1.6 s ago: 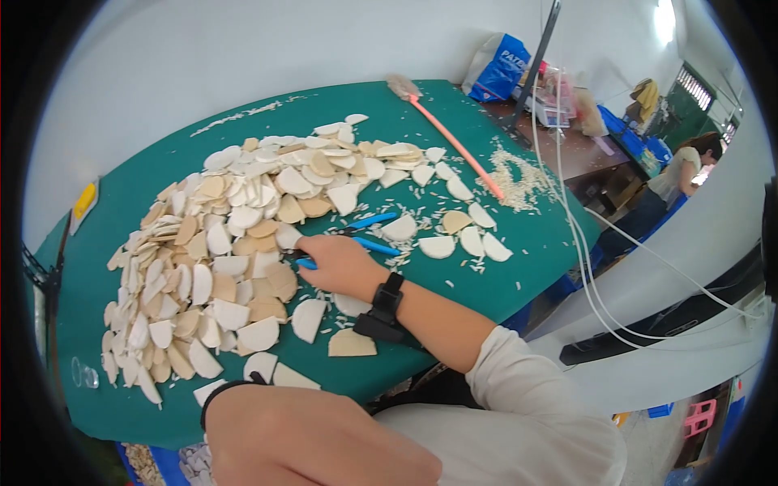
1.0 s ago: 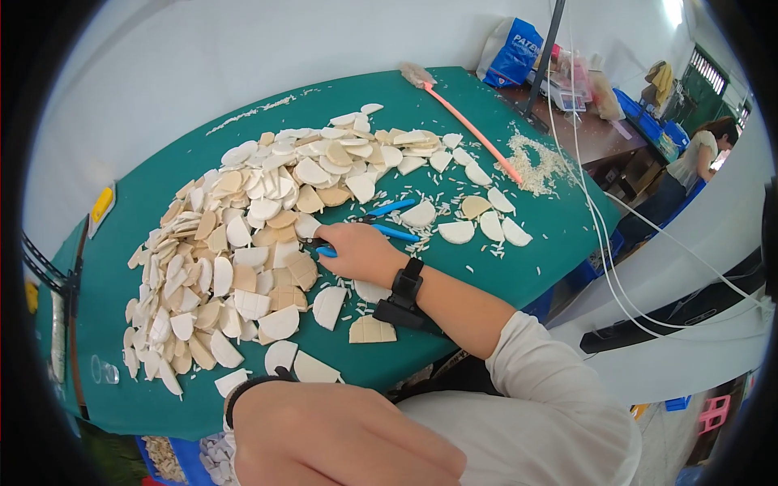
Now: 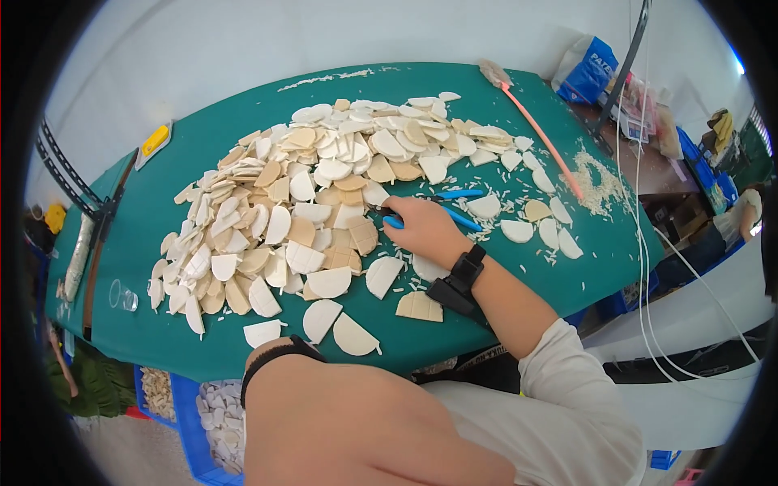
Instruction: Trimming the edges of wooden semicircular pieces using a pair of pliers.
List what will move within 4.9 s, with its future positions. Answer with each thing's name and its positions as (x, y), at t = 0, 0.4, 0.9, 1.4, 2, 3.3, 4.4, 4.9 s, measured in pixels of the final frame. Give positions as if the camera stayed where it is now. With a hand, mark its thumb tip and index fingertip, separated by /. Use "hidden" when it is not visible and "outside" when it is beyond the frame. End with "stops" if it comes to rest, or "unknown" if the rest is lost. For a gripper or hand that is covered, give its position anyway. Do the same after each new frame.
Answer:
blue-handled cutting pliers: (390, 217) (375, 222) (364, 212) (354, 213) (357, 217) hidden hidden (400, 186)
left hand: outside (475, 427)/(484, 411) (437, 406)/(471, 405) (326, 375)/(347, 372) (247, 327)/(256, 317) (258, 199)/(265, 195) (287, 144)/(287, 150) (305, 183)/(296, 191)
right hand: (387, 227)/(386, 212) (377, 232)/(380, 217) (370, 229)/(376, 217) (359, 231)/(369, 219) (359, 232)/(367, 220) (354, 212)/(358, 215) (424, 243)/(425, 243) (395, 191)/(403, 176)

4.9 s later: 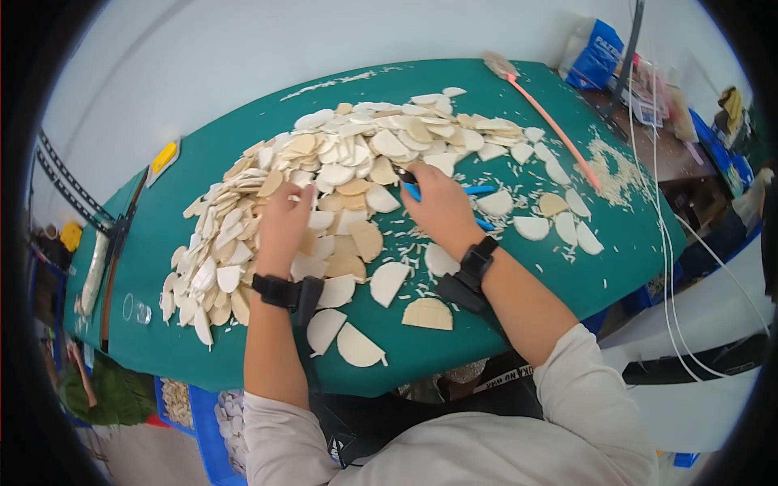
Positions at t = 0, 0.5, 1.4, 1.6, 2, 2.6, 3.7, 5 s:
blue-handled cutting pliers: (410, 185) (403, 212) (405, 187) (403, 195) stops
tan semicircular wooden piece: hidden hidden (353, 187) (363, 196) (365, 206) (363, 202) (371, 201) (354, 209)
left hand: (311, 187)/(304, 196) (364, 215)/(360, 185) (354, 180)/(343, 185) (378, 193)/(368, 187) (364, 187)/(374, 187) (361, 195)/(368, 187) (374, 195)/(378, 186) (351, 192)/(358, 187)
right hand: (404, 191)/(412, 174) (395, 220)/(388, 194) (394, 195)/(401, 179) (393, 203)/(397, 184) (397, 206)/(397, 185) (394, 209)/(393, 190) (394, 207)/(398, 190) (401, 204)/(401, 191)

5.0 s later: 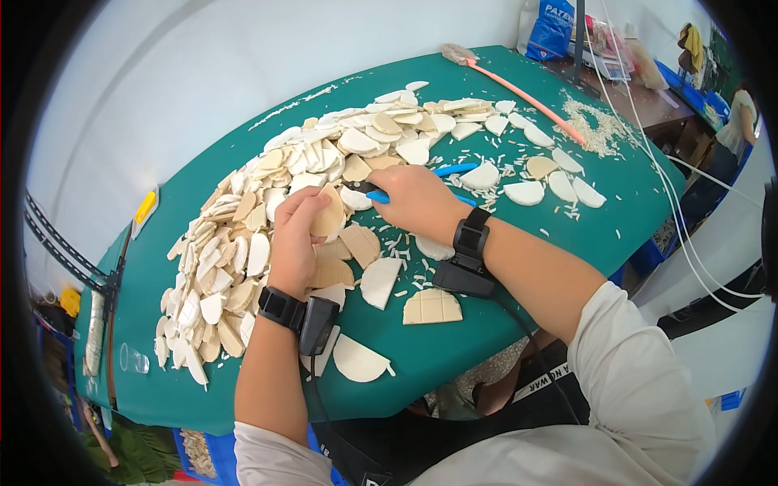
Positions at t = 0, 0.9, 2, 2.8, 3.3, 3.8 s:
blue-handled cutting pliers: (374, 192) (380, 188) (379, 186) (372, 195) (375, 192) (419, 148)
tan semicircular wooden piece: (328, 214) (350, 216) (350, 213) (354, 223) (357, 234) (390, 252)
left hand: (321, 195)/(329, 191) (349, 203)/(355, 201) (350, 203)/(357, 199) (354, 207)/(359, 212) (362, 213)/(365, 216) (385, 243)/(381, 244)
right hand: (379, 202)/(377, 189) (365, 190)/(352, 160) (366, 191)/(356, 161) (364, 202)/(351, 172) (366, 201)/(361, 168) (395, 156)/(397, 137)

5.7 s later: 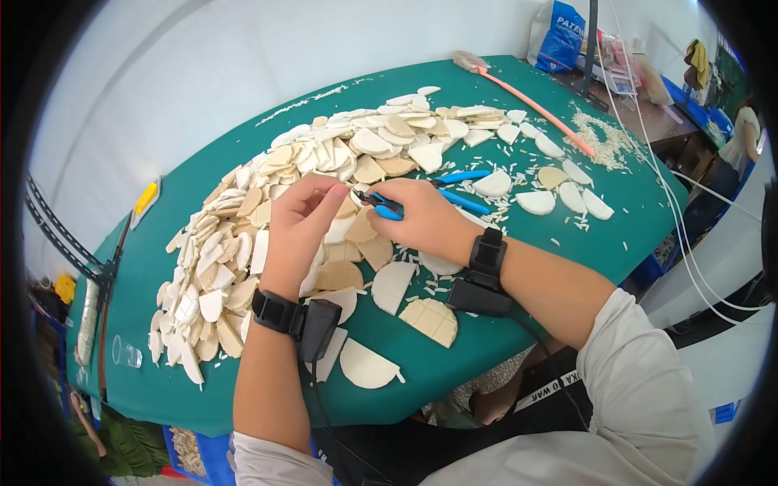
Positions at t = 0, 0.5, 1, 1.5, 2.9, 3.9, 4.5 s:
blue-handled cutting pliers: (383, 207) (383, 206) (381, 207) (382, 207) (358, 206) (365, 204) (365, 211)
left hand: (341, 192)/(344, 193) (343, 196)/(346, 196) (345, 197)/(347, 196) (344, 198)/(348, 194) (343, 211)/(340, 178) (337, 198)/(342, 206) (350, 215)/(348, 219)
right hand: (373, 218)/(371, 203) (373, 217)/(373, 207) (373, 219)/(378, 212) (374, 219)/(383, 215) (361, 224)/(356, 200) stops

